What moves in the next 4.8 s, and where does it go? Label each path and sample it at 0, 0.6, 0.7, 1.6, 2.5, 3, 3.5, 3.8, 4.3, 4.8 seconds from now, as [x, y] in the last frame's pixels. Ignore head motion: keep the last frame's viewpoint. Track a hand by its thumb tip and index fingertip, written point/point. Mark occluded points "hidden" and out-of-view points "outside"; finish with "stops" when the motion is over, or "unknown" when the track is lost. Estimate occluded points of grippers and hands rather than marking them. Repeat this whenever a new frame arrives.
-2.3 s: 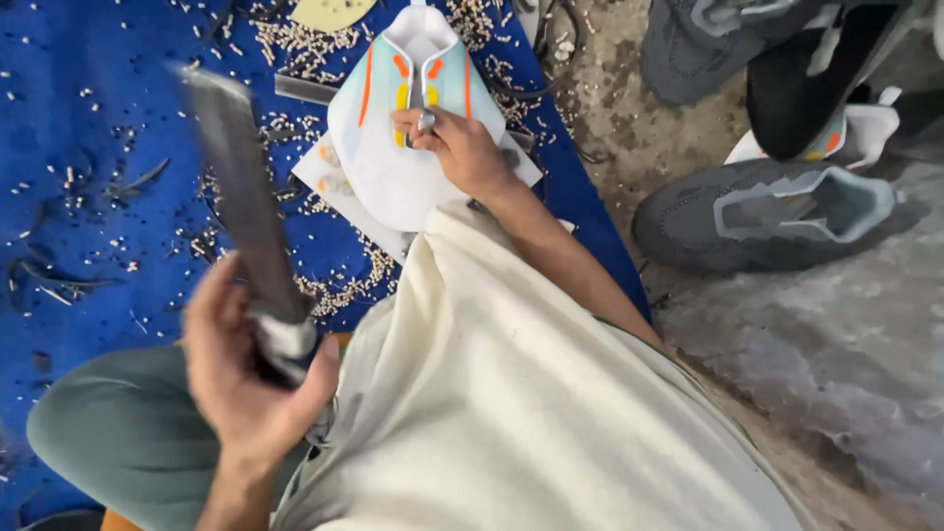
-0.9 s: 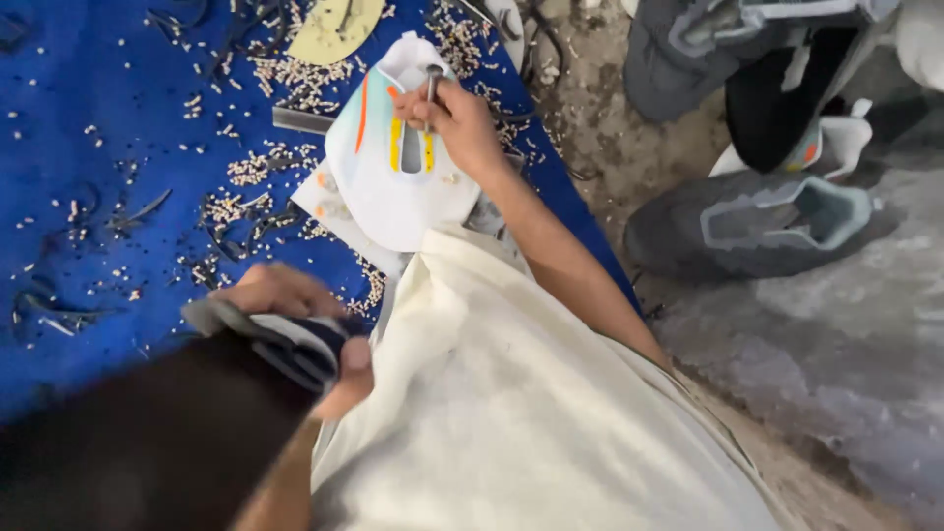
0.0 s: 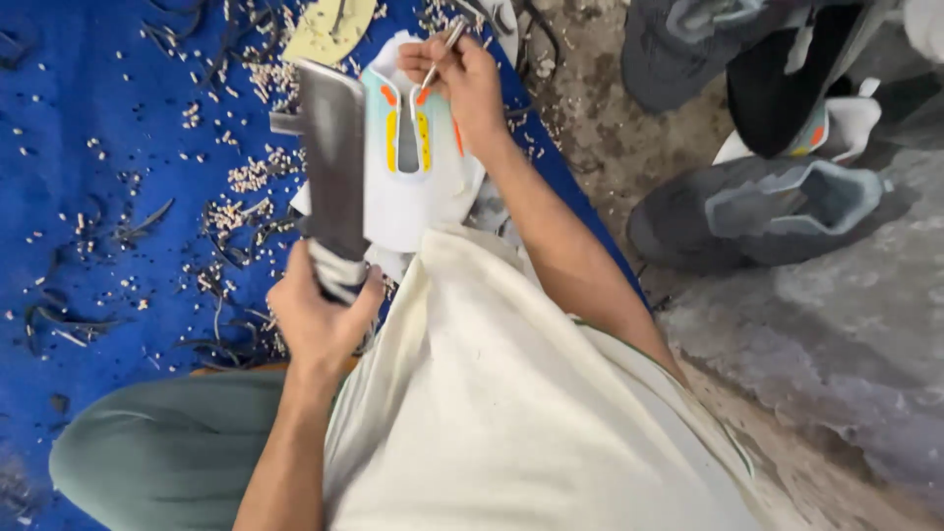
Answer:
flat metal bar with cloth-wrapped handle: [335, 184] [347, 193] [308, 182] [164, 269] [328, 242] [304, 256] [278, 308] [173, 185] [258, 163] [299, 248]
steel hole punch: [443, 53] [455, 52] [448, 57] [383, 118] [379, 137] [384, 113] [384, 95] [400, 55] [410, 42] [451, 53]
left hand: [377, 272]/[341, 257] [378, 264]/[348, 239] [368, 273]/[326, 248] [321, 348]/[262, 334] [369, 282]/[330, 277] [364, 273]/[326, 252] [366, 279]/[323, 263] [352, 280]/[300, 266] [353, 264]/[301, 243] [333, 314]/[302, 303]
right hand: [431, 52]/[423, 56] [456, 34]/[437, 52] [443, 47]/[429, 56] [370, 134]/[368, 141] [386, 136]/[384, 136] [378, 118]/[374, 115] [376, 99]/[371, 95] [394, 41]/[387, 54] [408, 25]/[399, 39] [450, 44]/[438, 61]

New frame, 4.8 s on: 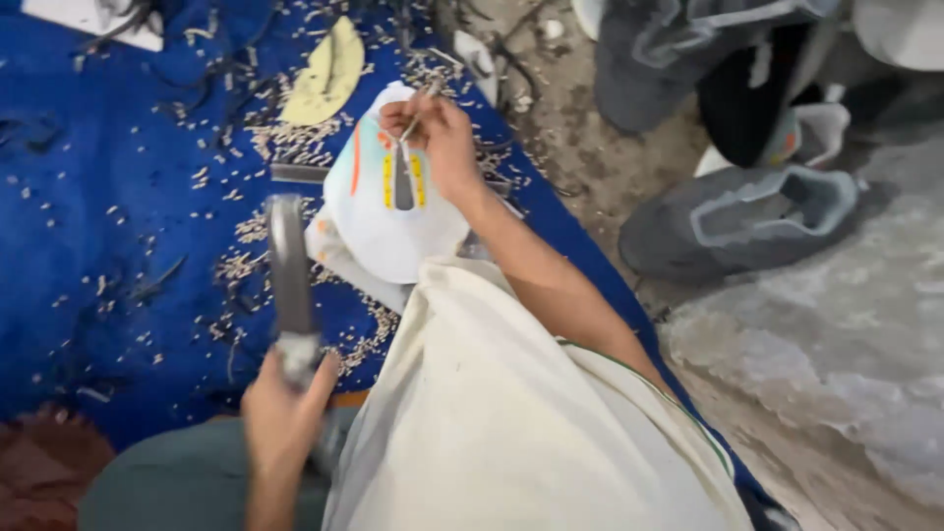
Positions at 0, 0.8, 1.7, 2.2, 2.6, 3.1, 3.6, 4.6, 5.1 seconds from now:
flat metal bar with cloth-wrapped handle: [293, 302] hidden [256, 436] [256, 436] [256, 377] [257, 403] [225, 410] [229, 275] [308, 271]
steel hole punch: [417, 114] hidden hidden hidden [408, 174] [389, 200] [392, 233] [411, 153] [415, 159]
white and mint shoe upper with orange stripes: hidden [583, 21] [346, 74] [367, 198] [373, 214] stops
left hand: [333, 361]/[304, 355] [316, 219]/[314, 216] [265, 76]/[266, 48] [377, 304]/[385, 256] [350, 405]/[313, 355] [339, 425]/[285, 376] [381, 374]/[350, 370] [353, 351]/[306, 336] [383, 324]/[352, 321]
right hand: [415, 106]/[407, 121] outside [414, 72]/[425, 36] [450, 246]/[418, 210] [398, 189]/[391, 174] [384, 207]/[382, 207] [388, 235]/[373, 222] [402, 160]/[400, 164] [398, 161]/[392, 162]

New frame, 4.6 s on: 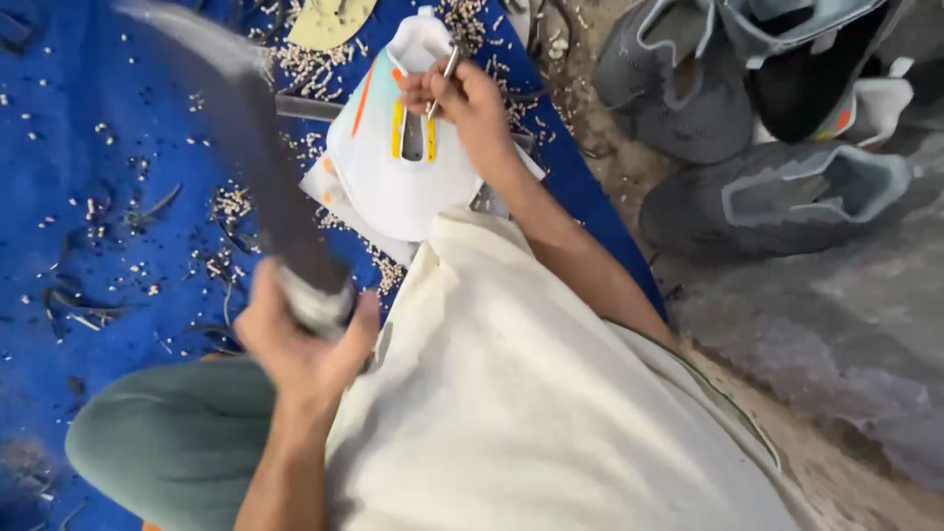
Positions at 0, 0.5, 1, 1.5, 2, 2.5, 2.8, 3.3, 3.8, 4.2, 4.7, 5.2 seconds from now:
flat metal bar with cloth-wrapped handle: [265, 184] [363, 195] [367, 192] [379, 158] [175, 393] [276, 211] [164, 501] [202, 305] [198, 219] [324, 194] [332, 182] [347, 176]
steel hole punch: [443, 80] [445, 88] [434, 85] [438, 66] [442, 47] [406, 89] [393, 110] [389, 91] [394, 75] [400, 82] [413, 67] [403, 60]
left hand: [370, 294]/[320, 273] [398, 268]/[365, 261] [397, 260]/[363, 244] [398, 236]/[352, 197] [383, 294]/[322, 257] [350, 291]/[307, 273] [305, 456]/[211, 394] [329, 325]/[263, 293] [342, 291]/[298, 277] [369, 266]/[335, 255] [369, 250]/[336, 244] [373, 240]/[339, 228]
right hand: [432, 87]/[429, 92] [427, 88]/[419, 89] [419, 82]/[408, 81] [413, 88]/[407, 66] [432, 50]/[430, 54] [404, 78]/[400, 84] [381, 117]/[377, 122] [376, 77]/[371, 85] [385, 72]/[380, 80] [390, 88]/[384, 90] [400, 65]/[402, 81] [388, 74]/[382, 60]

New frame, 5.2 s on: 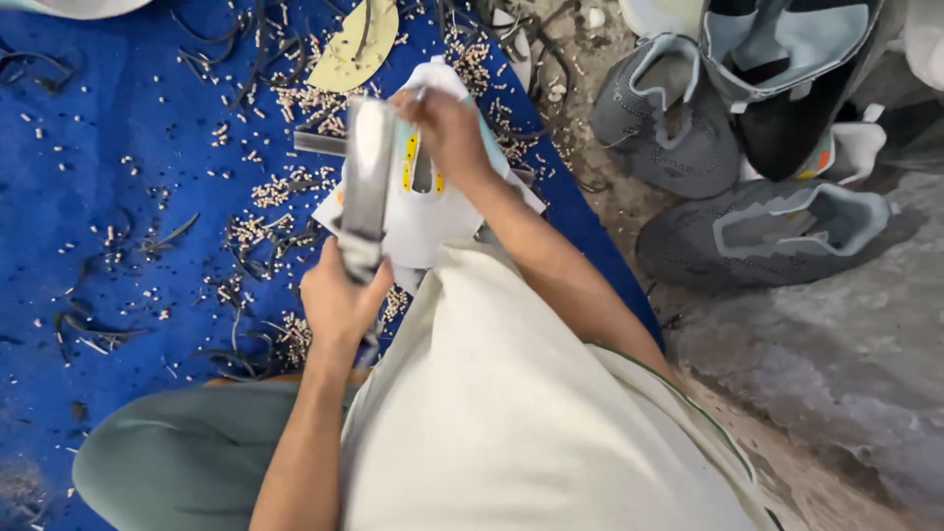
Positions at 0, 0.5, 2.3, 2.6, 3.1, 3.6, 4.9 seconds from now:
flat metal bar with cloth-wrapped handle: [364, 199] [199, 376] [348, 291] stops
steel hole punch: [421, 94] [413, 88] hidden [760, 70] outside hidden hidden
white and mint shoe upper with orange stripes: hidden hidden outside outside [941, 213] stops
left hand: [387, 261]/[354, 248] [372, 283]/[313, 237] [353, 231]/[347, 216] [367, 248]/[362, 235] [372, 258]/[368, 246] [353, 253]/[351, 249] [350, 246]/[341, 243]
right hand: [407, 107]/[402, 93] [405, 92]/[404, 91] outside [751, 79]/[762, 59] outside unknown

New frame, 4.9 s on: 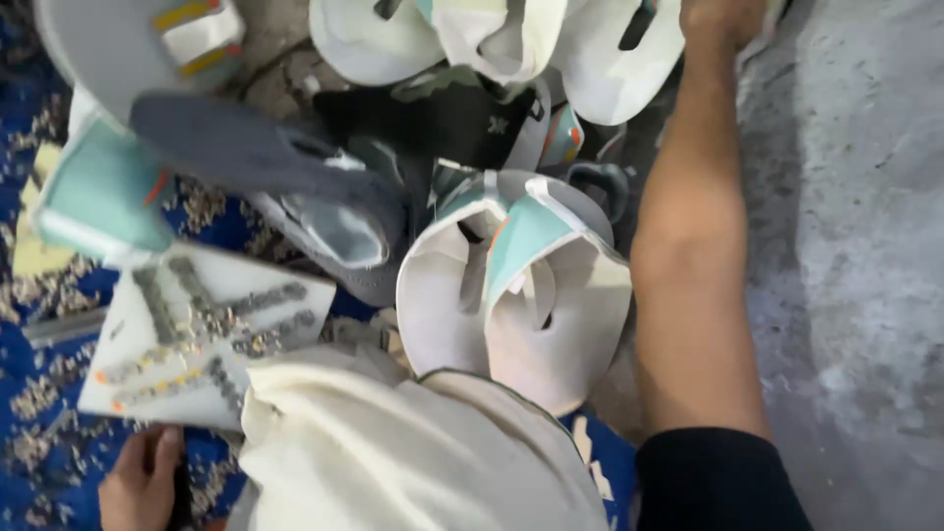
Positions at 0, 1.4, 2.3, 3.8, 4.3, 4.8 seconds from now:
flat metal bar with cloth-wrapped handle: [177, 487] [153, 488] outside stops
left hand: [174, 438]/[165, 437] [182, 489]/[140, 478] outside unknown

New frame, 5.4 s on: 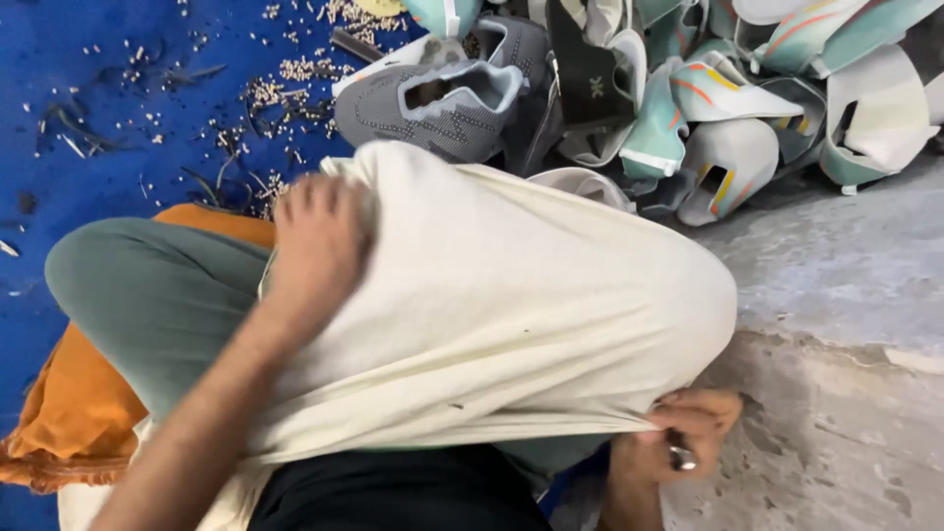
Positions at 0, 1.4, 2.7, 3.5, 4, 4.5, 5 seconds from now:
steel hole punch: [679, 453] [667, 123] [633, 121] [586, 54] [367, 73] outside [407, 11]
gray knit shoe upper with light blue lining: [428, 109] [428, 109] [428, 109] [428, 109] [275, 70] [274, 63] [205, 77]
white and mint shoe upper: [443, 13] [443, 13] [443, 13] [443, 13] [443, 13] outside [289, 39]
left hand: [360, 231]/[358, 192] [474, 278]/[466, 260] [383, 226]/[360, 176] [377, 227]/[369, 189] [348, 121]/[335, 44] [304, 94]/[279, 46] [262, 85]/[261, 76]
right hand: [635, 406]/[645, 404] [613, 114]/[599, 128] [580, 118]/[573, 121] [546, 53]/[531, 59] [355, 86]/[351, 63] outside [396, 10]/outside

